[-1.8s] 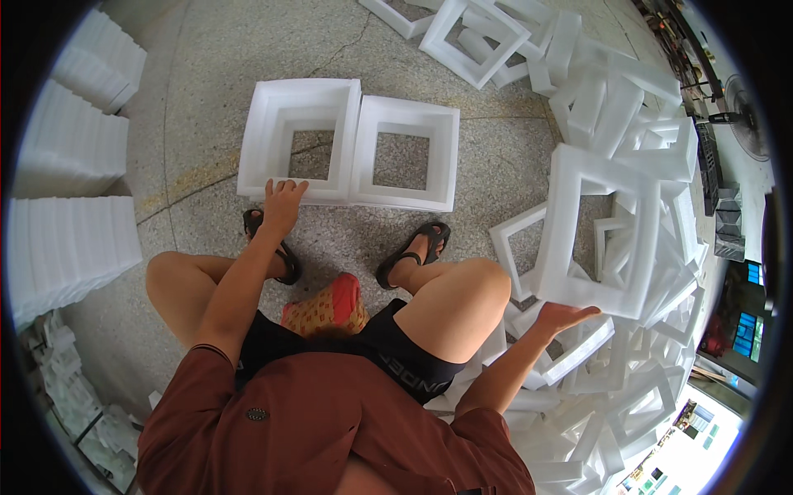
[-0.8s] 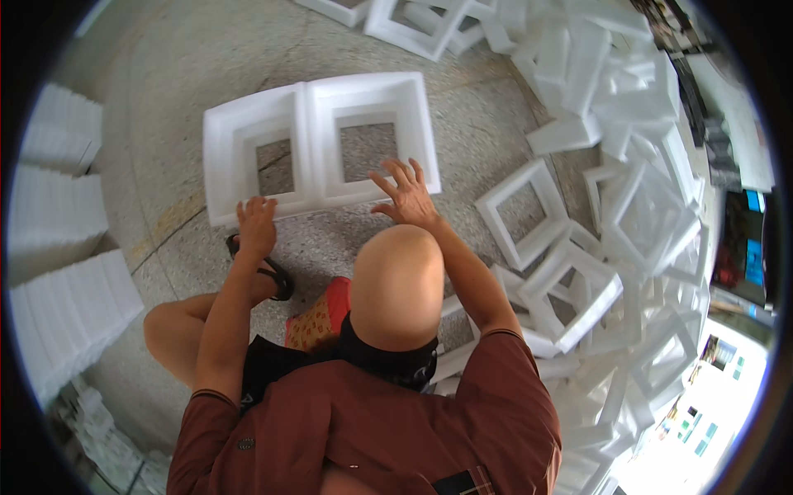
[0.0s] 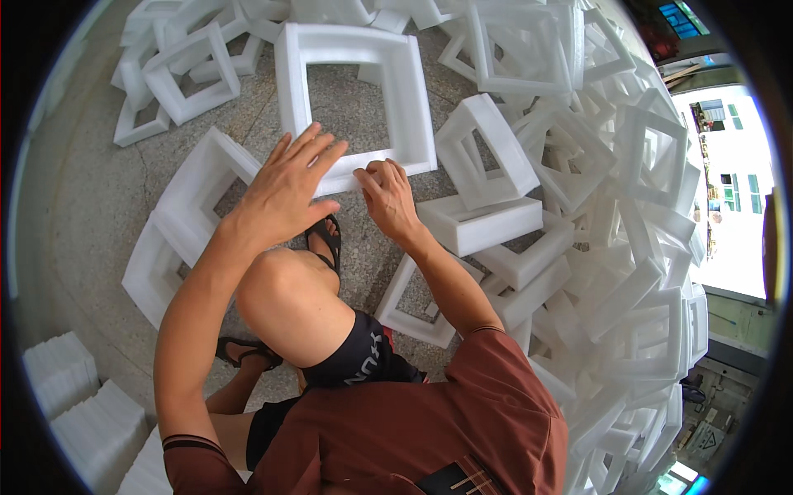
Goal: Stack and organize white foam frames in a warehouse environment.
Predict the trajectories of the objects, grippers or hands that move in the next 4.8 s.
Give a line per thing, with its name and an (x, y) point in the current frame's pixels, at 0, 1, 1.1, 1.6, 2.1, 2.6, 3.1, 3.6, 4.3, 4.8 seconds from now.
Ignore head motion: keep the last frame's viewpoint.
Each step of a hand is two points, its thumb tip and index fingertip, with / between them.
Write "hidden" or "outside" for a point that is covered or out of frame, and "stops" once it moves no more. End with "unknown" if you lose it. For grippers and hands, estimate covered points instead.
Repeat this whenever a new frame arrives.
white foam frame: (353, 109) (147, 293) (151, 284) (158, 279) (158, 279) (153, 298) (153, 298) hidden hidden hidden
white foam frame: (486, 151) (425, 8) (331, 16) (209, 172) (202, 209) (202, 209) (202, 209) (202, 209) (202, 209) hidden
white foam frame: (481, 223) (481, 223) (481, 223) (481, 223) (481, 223) (481, 223) (445, 177) (156, 209) (131, 295) (138, 293)
white foam frame: (428, 297) (428, 297) (428, 297) (428, 297) (428, 297) (428, 297) (428, 297) (429, 281) (288, 87) (181, 192)
left hand: (315, 190)/(332, 142) (182, 350)/(173, 341) (182, 344)/(176, 336) (188, 337)/(183, 329) (194, 321)/(184, 310) (197, 308)/(181, 289) (394, 264)/(444, 253) (157, 276)/(153, 243) (171, 329)/(159, 310) (177, 327)/(167, 306)
right hand: (368, 186)/(361, 172) (449, 97)/(453, 89) (366, 109)/(370, 101) (216, 227)/(232, 224) (267, 260)/(262, 237) (464, 269)/(467, 223) (473, 284)/(482, 255) (403, 323)/(409, 302) (356, 167)/(335, 154) (230, 225)/(212, 227)

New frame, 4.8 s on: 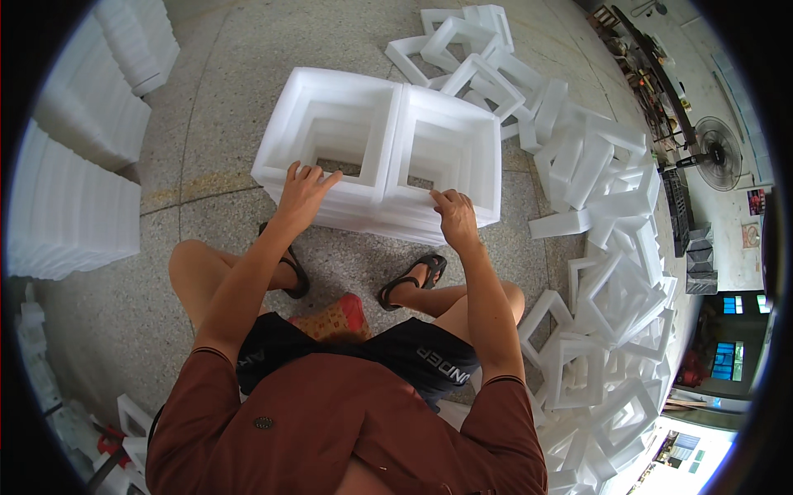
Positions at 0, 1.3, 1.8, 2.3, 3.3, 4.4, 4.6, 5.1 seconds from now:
white foam frame: hidden (567, 352) (570, 267) (332, 63) (334, 117) (330, 106) stops
white foam frame: (481, 425) (481, 425) (481, 425) (544, 376) (462, 132) (505, 183) (500, 209) (504, 242)
left hand: (315, 187)/(336, 171) (500, 340)/(526, 318) (527, 295)/(550, 270) (291, 149)/(322, 122) (317, 171)/(331, 145) (385, 171)/(357, 84) (443, 201)/(403, 76) (463, 264)/(437, 167)
right hand: (437, 206)/(430, 192) (535, 398)/(536, 380) (489, 414)/(491, 444) (550, 373)/(559, 369) (448, 191)/(442, 166) (430, 285)/(418, 263) (408, 306)/(395, 286) (403, 308)/(391, 287)

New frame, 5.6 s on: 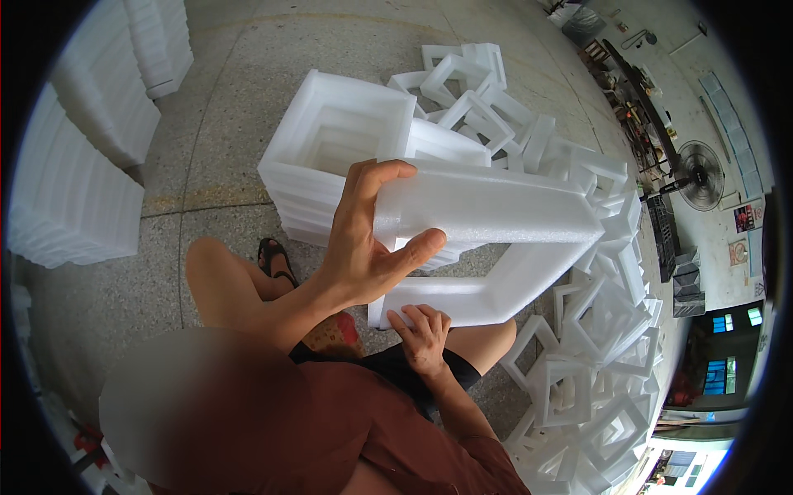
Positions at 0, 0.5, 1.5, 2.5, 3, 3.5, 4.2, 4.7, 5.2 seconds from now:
white foam frame: (477, 245) (483, 249) (464, 165) (452, 162) stops
white foam frame: hidden hidden hidden (520, 475) (516, 463) (504, 365) (553, 325) (587, 276) (406, 65)
white foam frame: hidden hidden hidden hidden hidden hidden (521, 407) (523, 401) (582, 218)
left hand: (435, 236)/(409, 174) (415, 207)/(404, 186) (340, 192)/(360, 181) (427, 256)/(442, 247) (421, 273)/(437, 267) (481, 344)/(508, 355) (511, 313)/(527, 316) (516, 267)/(550, 277) (408, 136)/(415, 102)
right hand: (402, 330)/(389, 311) (422, 342)/(410, 326) (434, 205)/(421, 187) (495, 463)/(517, 486) (494, 462)/(499, 477) (477, 398)/(490, 396) (526, 403)/(555, 411) (559, 427)/(564, 420) (543, 291)/(557, 277)

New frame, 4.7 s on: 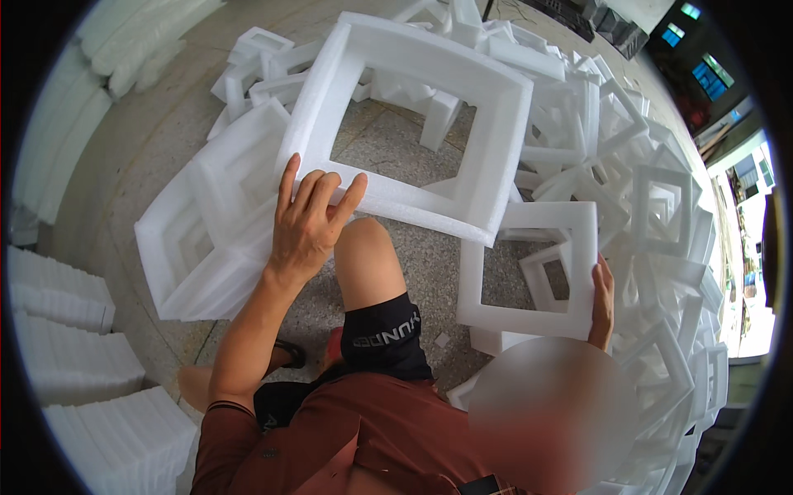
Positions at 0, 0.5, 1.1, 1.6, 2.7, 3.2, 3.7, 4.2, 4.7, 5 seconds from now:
white foam frame: (406, 124) (124, 196) (154, 238) (158, 237) (160, 229) (160, 229) (160, 229) (160, 229) (160, 229) hidden
white foam frame: (527, 270) (332, 92) (252, 136) (244, 144) (245, 149) (245, 149) (245, 149) (245, 149) (245, 149) hidden
white foam frame: hidden (368, 200) (368, 200) (368, 200) (424, 182) (443, 226) (487, 192) (303, 72) (91, 238) (127, 235)
white foam frame: hidden hidden hidden hidden (529, 328) (529, 328) (531, 333) (521, 241) (223, 93) (218, 128)
left hand: (326, 200)/(359, 174) (163, 228)/(140, 213) (191, 269)/(177, 242) (206, 244)/(204, 223) (284, 282)/(284, 268) (395, 232)/(419, 222) (419, 239)/(426, 235) (251, 169)/(268, 134) (119, 284)/(106, 266) (150, 271)/(140, 251)
right hand: (589, 264)/(594, 247) (385, 184)/(373, 163) (286, 182)/(266, 171) (271, 192)/(251, 182) (421, 229)/(424, 205) (476, 278)/(472, 264) (467, 346)/(489, 316) (533, 267)/(540, 258) (339, 121)/(321, 103) (305, 134)/(286, 118)

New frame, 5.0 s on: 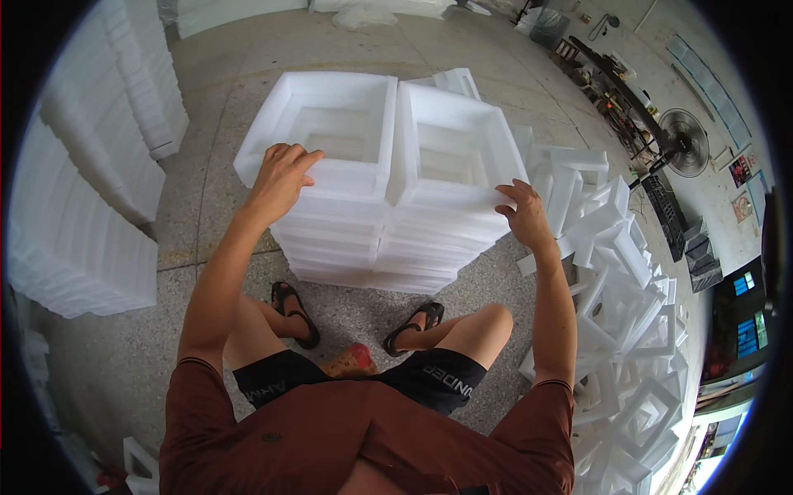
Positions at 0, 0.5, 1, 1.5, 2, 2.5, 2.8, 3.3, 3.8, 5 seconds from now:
white foam frame: hidden hidden hidden (427, 466) (449, 407) (498, 354) (530, 360) (610, 296) (330, 42) (326, 118)
white foam frame: hidden hidden hidden hidden outside outside outside (513, 406) (612, 175) (477, 127)
left hand: (307, 176)/(317, 154) (338, 238)/(340, 221) (418, 317)/(431, 306) (394, 312)/(407, 305) (412, 317)/(426, 310) (484, 367)/(508, 381) (491, 368)/(494, 368) (561, 327)/(591, 336) (307, 109)/(346, 72) (328, 147)/(363, 125)
right hand: (499, 207)/(499, 186) (506, 364)/(518, 358) (374, 411)/(395, 396) (391, 433)/(425, 437) (389, 413)/(413, 406) (466, 403)/(470, 392) (477, 427)/(509, 440) (497, 404)/(516, 407) (584, 261)/(599, 217) (485, 184)/(486, 154)

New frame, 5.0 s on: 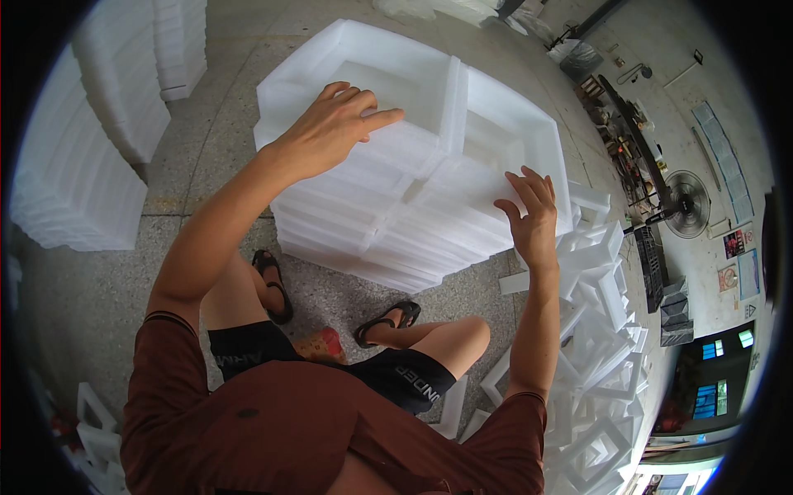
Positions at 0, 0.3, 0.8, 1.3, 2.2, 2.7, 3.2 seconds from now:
white foam frame: (444, 406) (444, 406) (444, 406) (420, 399) (521, 358) (644, 300) (387, 18)
white foam frame: (494, 442) (494, 442) (494, 442) (494, 442) (494, 442) (624, 327) (592, 138)
left hand: (353, 129)/(394, 116) (258, 83)/(237, 66) (187, 130)/(184, 120) (390, 294)/(404, 284) (465, 372)/(472, 371) (577, 357)/(614, 380) (345, 46)/(416, 35)
right hand: (497, 203)/(506, 175) (568, 220)/(591, 221) (533, 293)/(536, 287) (379, 406)/(383, 402) (476, 460)/(508, 462) (574, 387)/(572, 377) (605, 208)/(549, 211)

